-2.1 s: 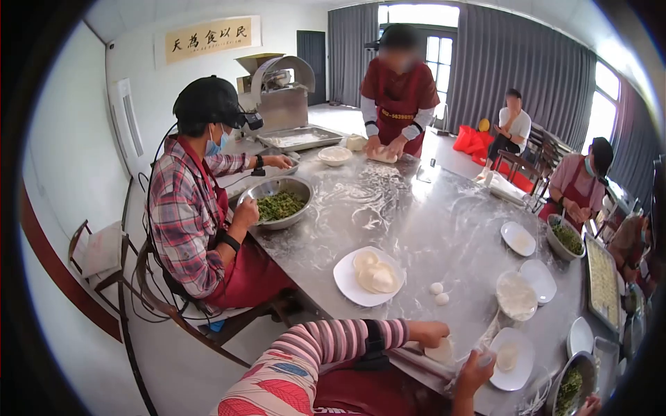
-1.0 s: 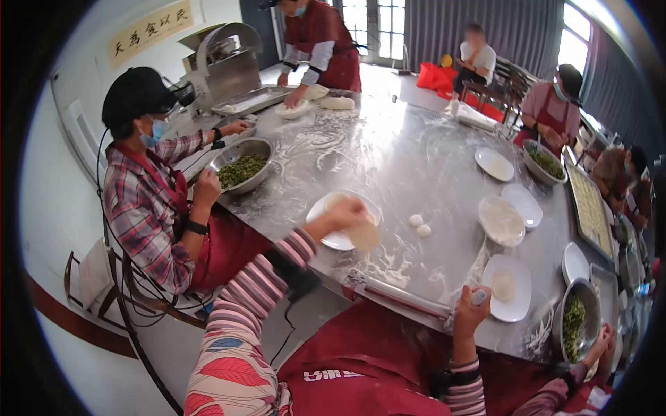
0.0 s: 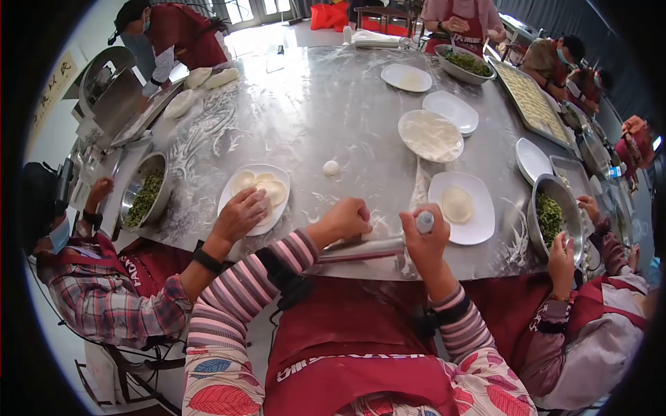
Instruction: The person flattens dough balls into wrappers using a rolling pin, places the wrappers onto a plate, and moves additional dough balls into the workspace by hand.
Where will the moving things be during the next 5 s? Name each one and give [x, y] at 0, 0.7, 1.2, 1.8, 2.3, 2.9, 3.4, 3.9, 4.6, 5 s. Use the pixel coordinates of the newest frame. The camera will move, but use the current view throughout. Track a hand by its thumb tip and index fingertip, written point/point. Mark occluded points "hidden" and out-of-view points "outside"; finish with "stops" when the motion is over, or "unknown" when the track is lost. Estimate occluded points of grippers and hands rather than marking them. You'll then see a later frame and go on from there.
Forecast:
steel rolling pin with handle: [362, 250] [358, 259] [360, 254] [363, 239] [361, 259] [363, 243] [347, 264] [357, 262] stops
small white dough piece: [354, 201] [370, 235] [372, 234] [375, 223] [373, 235] [377, 222] [275, 196] [266, 182] stops
small white dough piece: [331, 168] [331, 168] [331, 168] [331, 168] [331, 168] [331, 168] [331, 168] [348, 193] [375, 233] [373, 241]
left hand: [368, 226]/[363, 222] [360, 228]/[359, 226] [365, 227]/[364, 225] [370, 219]/[366, 218] [366, 224]/[364, 223] [368, 224]/[366, 224] [271, 195]/[263, 175] [342, 185]/[343, 174] [366, 229]/[364, 226] [364, 235]/[362, 234]
right hand: [403, 212]/[416, 213] [403, 223]/[416, 223] [404, 212]/[416, 212] [395, 189]/[406, 188] [409, 220]/[420, 222] [400, 196]/[411, 198] [411, 232]/[420, 234] [408, 230]/[417, 232] [405, 218]/[416, 221] [407, 224]/[419, 225]

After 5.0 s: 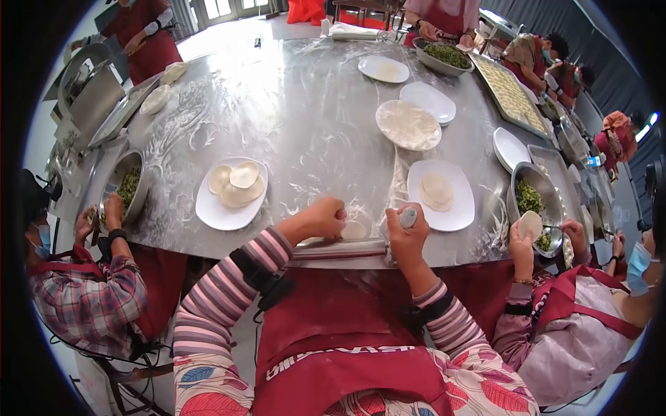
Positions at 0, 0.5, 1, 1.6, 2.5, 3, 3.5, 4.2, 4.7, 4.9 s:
steel rolling pin with handle: [341, 250] [341, 234] [340, 233] [340, 233] [320, 255] [309, 238] [306, 230] [299, 227] [322, 249] [327, 255]
small white dough piece: [354, 230] [357, 216] [356, 216] [357, 215] [284, 185] [242, 180] stops
left hand: [344, 224]/[342, 223] [348, 213]/[345, 210] [347, 213]/[344, 211] [351, 214]/[347, 212] [271, 191]/[265, 174] [346, 286]/[351, 250] [387, 254]/[382, 218] [398, 249]/[399, 221] [281, 221]/[275, 221] [327, 220]/[323, 223]
right hand: [388, 211]/[400, 211] [378, 183]/[389, 183] [379, 183]/[390, 183] [376, 185]/[388, 184] [389, 216]/[400, 219] [352, 163]/[368, 161] [342, 159]/[359, 156] [335, 157]/[351, 152] [386, 217]/[397, 219] [390, 231]/[400, 232]

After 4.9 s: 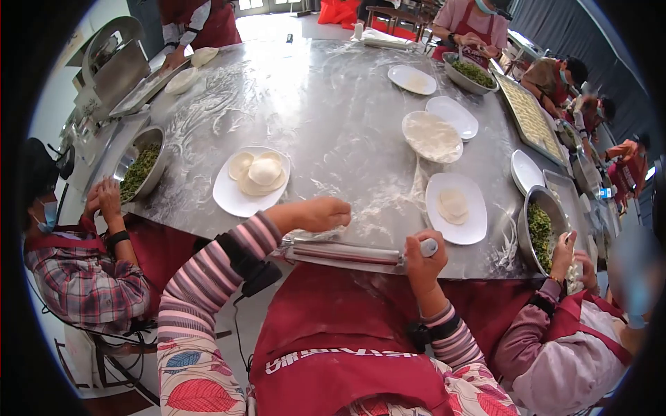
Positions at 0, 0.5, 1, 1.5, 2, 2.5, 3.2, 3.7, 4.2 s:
steel rolling pin with handle: [347, 253] [376, 246] [378, 237] [385, 245] [385, 245] [385, 245] [339, 291] [360, 250] [356, 245]
white squarish plate with wrappers: [456, 208] [456, 208] [456, 208] [456, 208] [475, 198] [476, 199] [459, 202] stops
left hand: [348, 220]/[343, 223] [409, 231]/[421, 218] [404, 208]/[406, 174] [417, 227]/[426, 216] [440, 255]/[459, 239] [411, 199]/[414, 169] [341, 222]/[345, 220] [378, 207]/[387, 210] [345, 208]/[358, 201]
right hand: [408, 237]/[418, 240] [410, 238]/[421, 238] [408, 236]/[421, 235] [491, 242]/[492, 243] [494, 223]/[495, 224] [497, 227]/[495, 226] [394, 338]/[382, 328] [421, 258]/[424, 242] [409, 235]/[413, 231]

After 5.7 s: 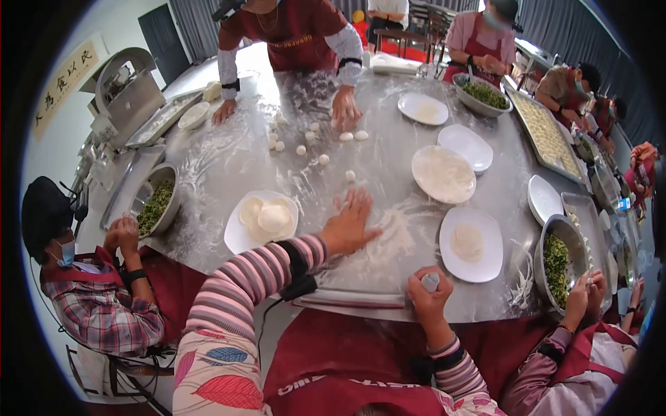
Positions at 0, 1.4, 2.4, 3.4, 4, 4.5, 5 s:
small white dough piece: [350, 176] [350, 176] [350, 176] [369, 194] [359, 249] hidden hidden
small white dough piece: hidden hidden [348, 231] [354, 266] [354, 266] [362, 287] [362, 285]
left hand: [378, 227]/[368, 193] [401, 214]/[392, 185] [349, 229]/[342, 221] [371, 213]/[368, 201] [366, 247]/[360, 242] [373, 272]/[372, 265] [370, 270]/[368, 265]
right hand: [415, 277]/[419, 282] [411, 283]/[417, 286] [413, 288]/[418, 291] [415, 287]/[420, 291] [413, 292]/[419, 296] [412, 298]/[418, 301] [409, 261]/[417, 264]

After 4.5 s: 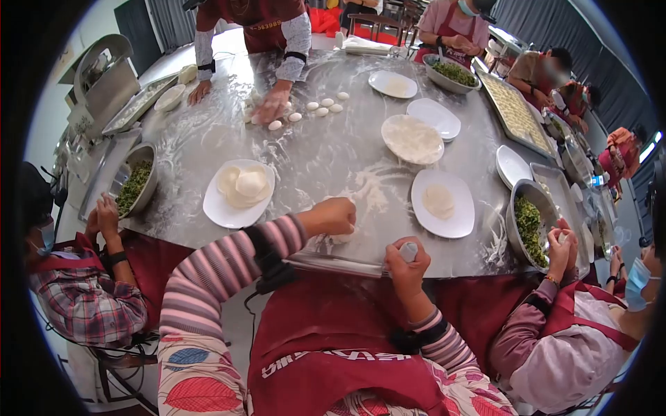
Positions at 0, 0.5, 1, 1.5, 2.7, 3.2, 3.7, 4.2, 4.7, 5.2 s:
steel rolling pin with handle: [336, 265] [338, 247] [343, 240] [341, 239] [345, 233] [343, 240] [338, 255] [337, 261] [338, 258] [326, 262]
small white dough piece: [341, 234] [342, 231] [351, 227] hidden hidden [359, 223] [347, 234] [344, 237] [352, 238] [300, 205]
left hand: [350, 228]/[348, 222] [346, 226]/[345, 221] [353, 227]/[350, 223] [351, 222]/[348, 219] [354, 221]/[351, 218] [353, 221]/[352, 218] [349, 223]/[347, 221] [347, 220]/[346, 219] [350, 224]/[347, 224] [292, 192]/[293, 194]
right hand: [390, 247]/[397, 250] [385, 209]/[392, 213] [380, 194]/[389, 195] [381, 193]/[390, 192] [381, 191]/[391, 189] [383, 200]/[395, 195] [387, 220]/[400, 217] [389, 227]/[399, 227] [388, 226]/[398, 223] [391, 236]/[399, 242]

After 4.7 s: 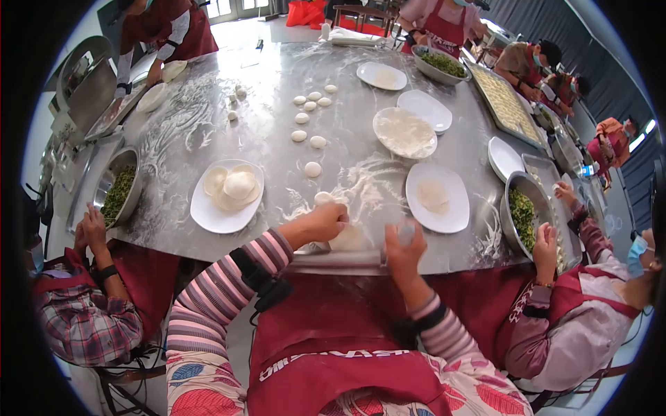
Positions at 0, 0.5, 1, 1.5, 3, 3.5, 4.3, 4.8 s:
steel rolling pin with handle: [335, 260] [323, 265] [322, 263] [335, 254] [339, 253] [335, 261] [338, 253] [333, 263]
small white dough piece: [324, 199] [324, 199] [324, 199] [343, 231] [346, 231] [350, 235] [344, 234] [345, 235]
small white dough piece: [348, 238] [295, 207] [214, 194] stops
left hand: [345, 224]/[342, 224] [285, 195]/[286, 197] [279, 189]/[277, 183] [347, 226]/[345, 221] [343, 221]/[340, 219] [342, 225]/[341, 222] [344, 224]/[343, 221] [341, 220]/[340, 221]
right hand: [386, 225]/[395, 221] [389, 235]/[397, 241] [390, 233]/[398, 237] [390, 217]/[396, 217] [386, 206]/[396, 203] [389, 226]/[399, 222] [387, 213]/[395, 211] [389, 226]/[399, 223]

